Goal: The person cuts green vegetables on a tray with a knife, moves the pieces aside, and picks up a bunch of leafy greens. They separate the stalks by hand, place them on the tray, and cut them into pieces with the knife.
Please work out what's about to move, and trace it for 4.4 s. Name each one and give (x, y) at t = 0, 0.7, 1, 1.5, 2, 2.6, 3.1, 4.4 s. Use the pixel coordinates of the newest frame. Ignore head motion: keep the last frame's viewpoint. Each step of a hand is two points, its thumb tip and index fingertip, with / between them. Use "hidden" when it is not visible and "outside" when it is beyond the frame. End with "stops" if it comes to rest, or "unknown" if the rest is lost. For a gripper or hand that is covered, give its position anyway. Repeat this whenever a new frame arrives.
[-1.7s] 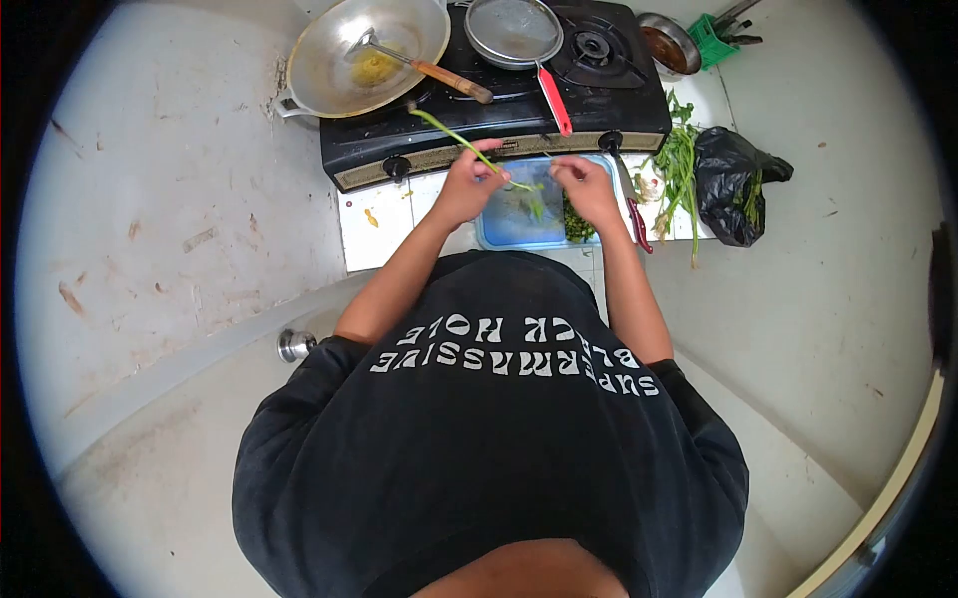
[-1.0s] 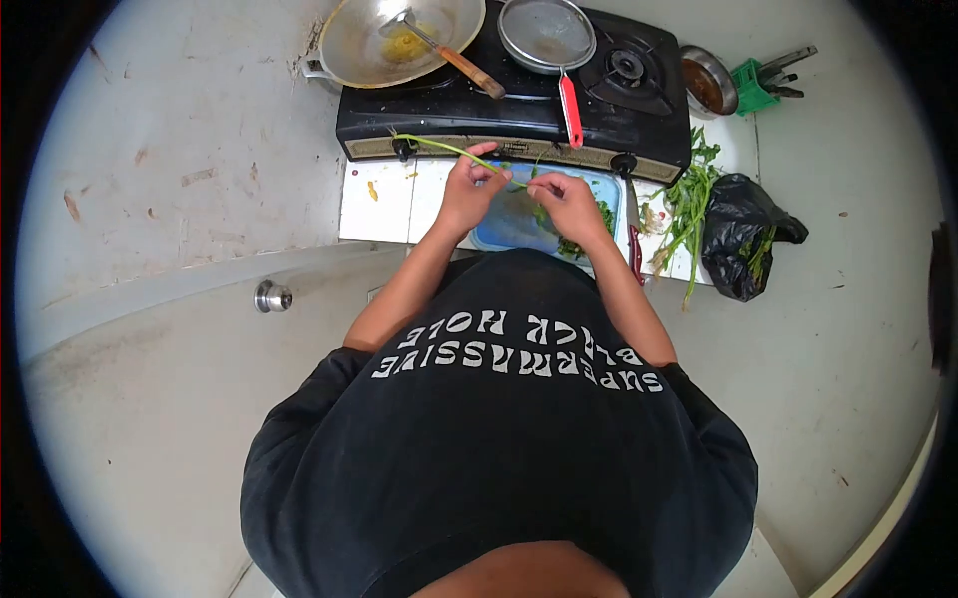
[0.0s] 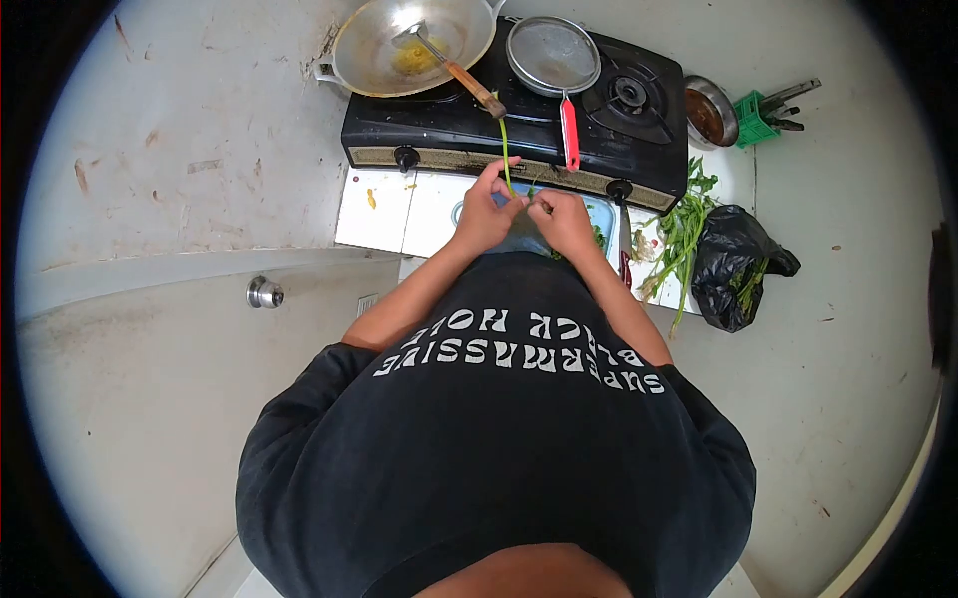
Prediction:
long green vegetable stalk: (506, 161) (511, 195) (536, 220) (591, 249) (590, 267) (589, 242) (560, 223) (538, 208)
left hand: (524, 203)/(516, 161) (493, 245)/(503, 211) (489, 249)/(500, 231) (510, 237)/(516, 216) (525, 211)/(519, 188) (519, 201)/(521, 192) (518, 224)/(518, 196) (483, 219)/(479, 203)
right hand: (533, 209)/(539, 211) (534, 201)/(528, 203) (549, 206)/(543, 209) (609, 249)/(604, 248) (612, 267)/(608, 264) (607, 241)/(603, 238) (584, 215)/(584, 208) (575, 120)/(577, 123)

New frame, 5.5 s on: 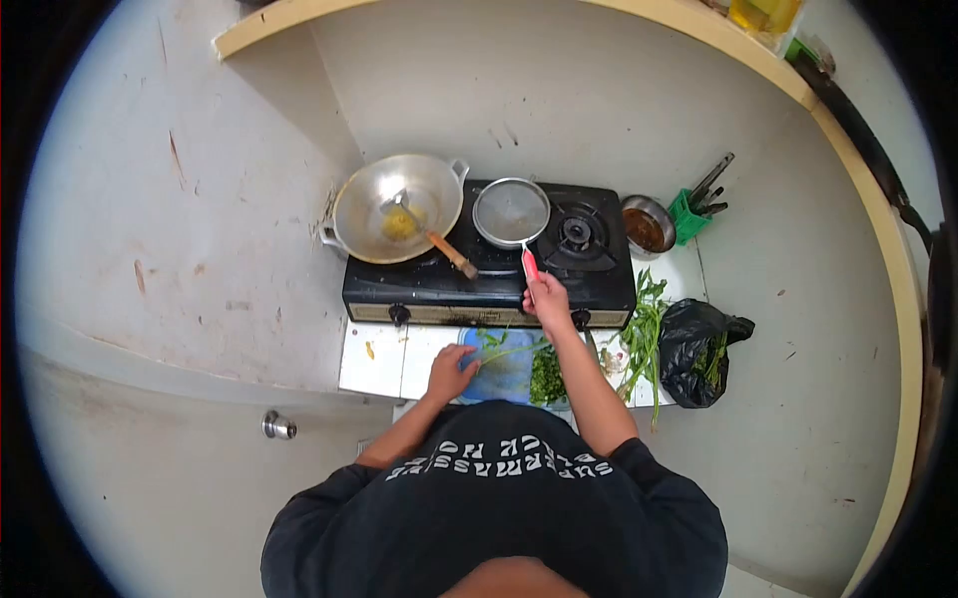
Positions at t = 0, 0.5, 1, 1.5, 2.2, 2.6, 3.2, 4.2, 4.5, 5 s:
long green vegetable stalk: (512, 350) (512, 350) (512, 350) (512, 350) (512, 350) (512, 350) (518, 348) (506, 349) (493, 355) (480, 358)
left hand: (478, 363)/(473, 350) (470, 362)/(466, 348) (462, 366)/(462, 351) (469, 380)/(470, 365) (524, 368)/(525, 350) (522, 365)/(523, 349) (518, 359)/(516, 355) (507, 338)/(505, 335) (504, 337)/(501, 334) (505, 368)/(508, 359)
right hand: (529, 275)/(525, 276) (534, 297)/(538, 296) (516, 381)/(525, 377) (520, 385)/(528, 379) (572, 381)/(580, 377) (583, 380)/(588, 373) (572, 385)/(579, 380) (511, 384)/(516, 380) (525, 384)/(530, 377) (592, 386)/(607, 376)

